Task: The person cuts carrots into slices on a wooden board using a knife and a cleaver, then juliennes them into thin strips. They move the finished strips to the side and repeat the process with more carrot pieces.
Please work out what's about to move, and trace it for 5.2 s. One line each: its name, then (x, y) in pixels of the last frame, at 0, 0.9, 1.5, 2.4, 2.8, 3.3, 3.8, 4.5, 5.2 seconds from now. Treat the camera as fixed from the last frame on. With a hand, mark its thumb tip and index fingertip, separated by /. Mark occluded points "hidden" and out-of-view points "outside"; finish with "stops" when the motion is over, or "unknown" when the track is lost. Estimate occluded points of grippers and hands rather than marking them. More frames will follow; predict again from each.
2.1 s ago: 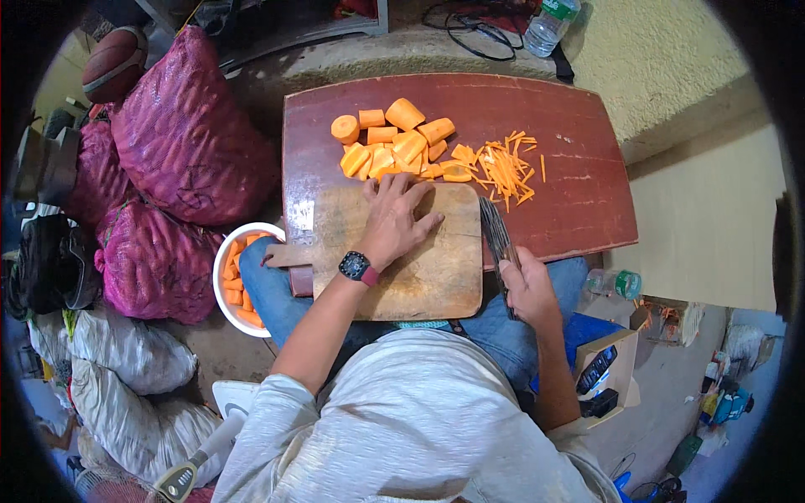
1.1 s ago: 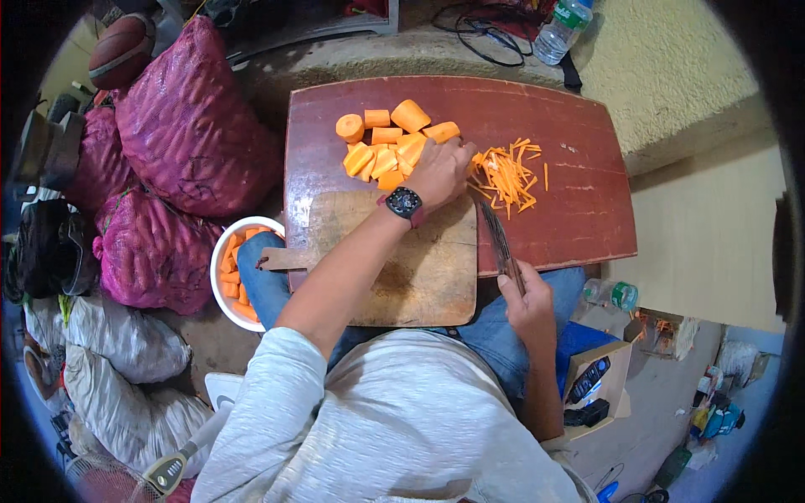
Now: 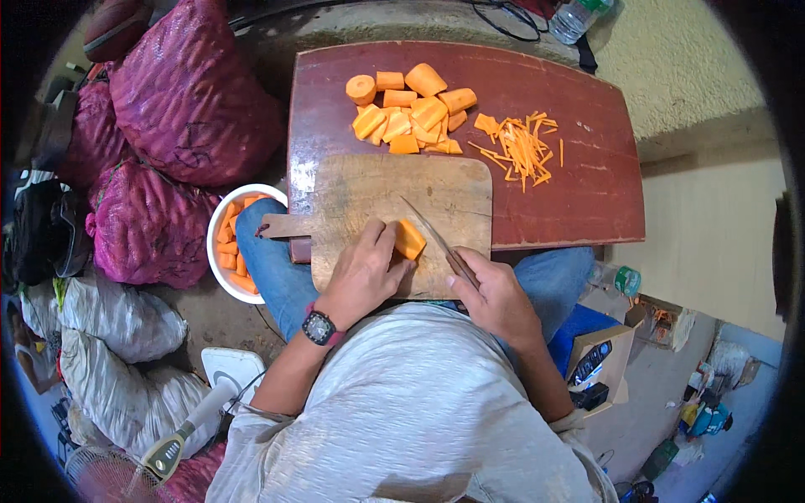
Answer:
striped cleaver with wooden handle: (439, 241) (433, 253) (426, 246) (422, 248) (413, 236) (411, 237) (409, 236) (418, 256) (407, 243)
flat carrot slice: (409, 239) (430, 246) (424, 239) (419, 235) (413, 227) stops
right hand: (452, 276)/(453, 258) (447, 296)/(452, 265) (441, 292)/(444, 263) (439, 293)/(442, 264) (434, 284)/(438, 257) (434, 285)/(435, 252) (432, 283)/(434, 255) (436, 294)/(438, 272) (431, 287)/(434, 265)

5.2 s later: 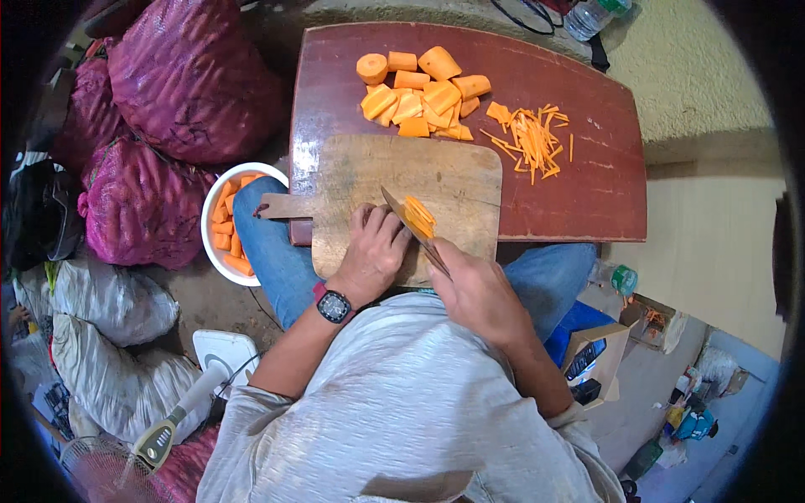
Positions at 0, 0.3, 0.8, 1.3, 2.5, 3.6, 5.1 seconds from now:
striped cleaver with wooden handle: (414, 230) (418, 236) (414, 234) (420, 237) (508, 186) (536, 196) (524, 232)
left hand: (403, 249)/(408, 227) (405, 251)/(408, 228) (402, 249)/(405, 227) (403, 248)/(403, 224) (358, 218)/(355, 205) (526, 143)/(528, 126) (503, 125)/(521, 110)
right hand: (437, 277)/(441, 254) (439, 281)/(441, 255) (435, 280)/(440, 257) (437, 283)/(441, 257) (518, 216)/(518, 205) (539, 230)/(539, 197) (525, 275)/(540, 250)

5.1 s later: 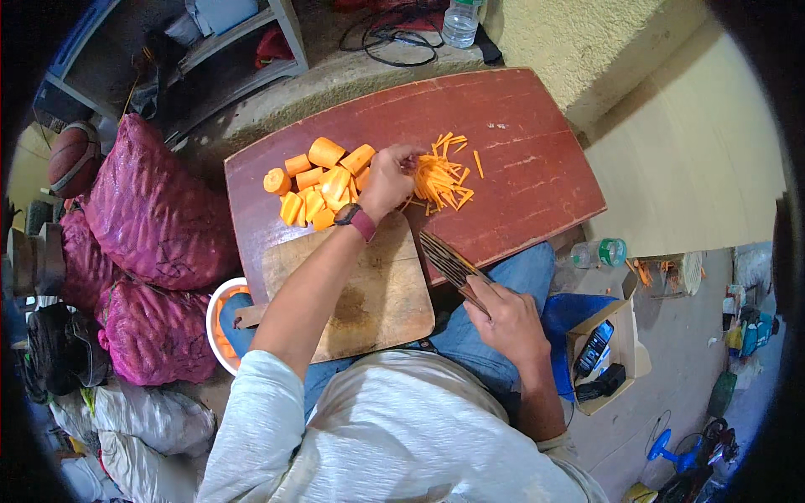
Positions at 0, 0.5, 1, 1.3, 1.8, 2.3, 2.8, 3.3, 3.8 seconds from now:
striped cleaver with wooden handle: (454, 268) (440, 276) (418, 278) (379, 300) (363, 300) stops
left hand: (409, 174)/(420, 152) (421, 187)/(437, 174) (409, 177)/(415, 165) (378, 235)/(378, 221) (338, 298)/(335, 282) (334, 310)/(312, 282) stops
right hand: (468, 306)/(473, 278) (460, 315)/(465, 287) (439, 316)/(442, 292) (391, 328)/(376, 304) (379, 333)/(361, 311) (435, 337)/(436, 317) (601, 342)/(606, 344) (588, 331)/(605, 336) (594, 324)/(609, 329)

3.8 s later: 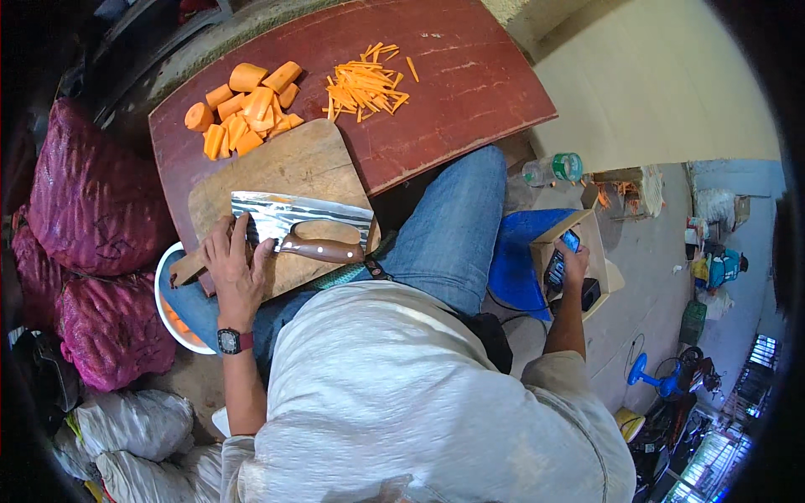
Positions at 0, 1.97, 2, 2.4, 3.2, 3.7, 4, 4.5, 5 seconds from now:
right hand: (557, 239)/(573, 244) (557, 246)/(571, 253) (558, 246)/(573, 254) (548, 260)/(571, 263) (570, 249)/(570, 253) (577, 260)/(576, 254) (572, 254)/(570, 252) (588, 247)/(577, 253) (429, 204)/(429, 192)

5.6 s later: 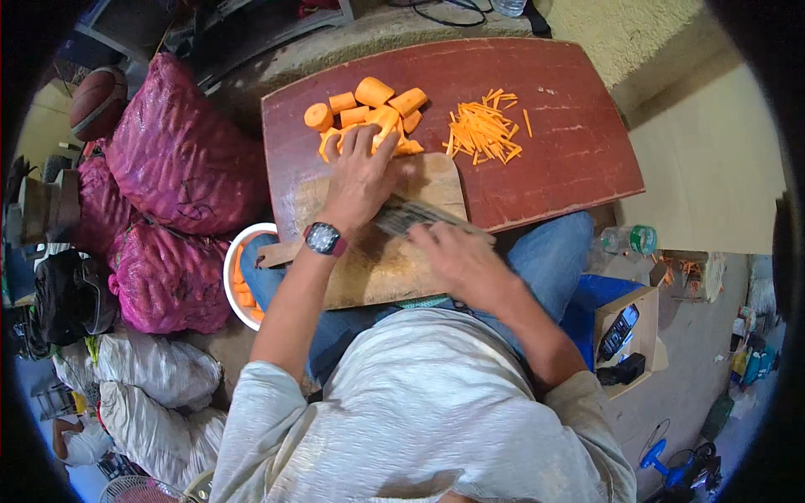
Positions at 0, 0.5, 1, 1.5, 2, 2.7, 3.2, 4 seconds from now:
striped cleaver with wooden handle: (425, 224) (477, 163) (452, 188) (421, 235) (409, 242) (402, 234) stops
flat carrot slice: hidden hidden (368, 139) (392, 236) (401, 233) (405, 235) (398, 227) (395, 225)
left hand: (408, 174)/(399, 133) (369, 141)/(371, 117) (380, 150)/(369, 120) (382, 262)/(388, 240) (398, 265)/(397, 242) stops
right hand: (438, 255)/(418, 234) (493, 182)/(489, 163) (466, 225)/(466, 199) (445, 269)/(440, 237) (441, 287)/(435, 249) (444, 273)/(438, 248) (433, 269)/(429, 246) (431, 273)/(428, 247)

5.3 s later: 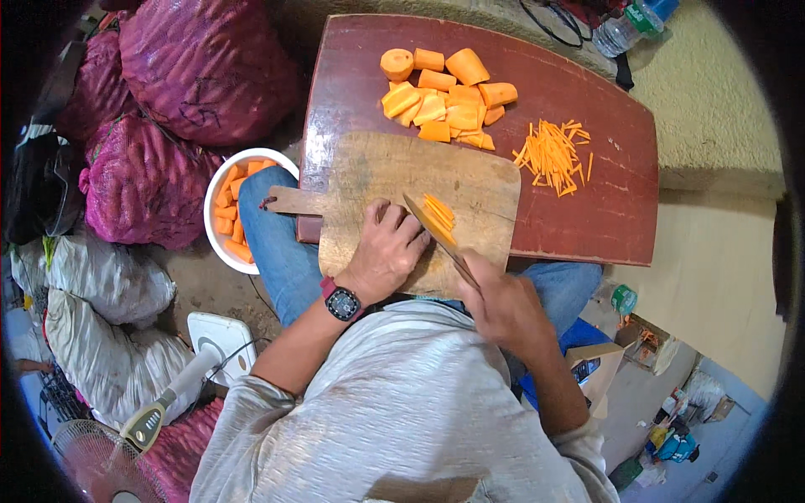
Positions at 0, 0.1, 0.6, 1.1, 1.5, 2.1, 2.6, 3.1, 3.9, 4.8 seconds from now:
striped cleaver with wooden handle: (438, 238) (443, 243) (440, 242) (434, 227) (444, 249) (443, 244) (439, 242) (434, 234) (438, 244) (517, 198)
left hand: (420, 249)/(426, 231) (419, 249)/(426, 230) (421, 250)/(425, 232) (420, 247)/(424, 226) (416, 250)/(424, 230) (414, 247)/(421, 225) (418, 244)/(418, 230) (417, 247)/(422, 226) (417, 247)/(418, 228) (377, 229)/(375, 227)
right hand: (463, 289)/(463, 258) (463, 287)/(464, 255) (461, 288)/(464, 263) (463, 277)/(465, 250) (463, 289)/(465, 263) (459, 282)/(460, 256) (461, 284)/(464, 262) (454, 274)/(456, 249) (459, 280)/(461, 258) (530, 233)/(532, 216)

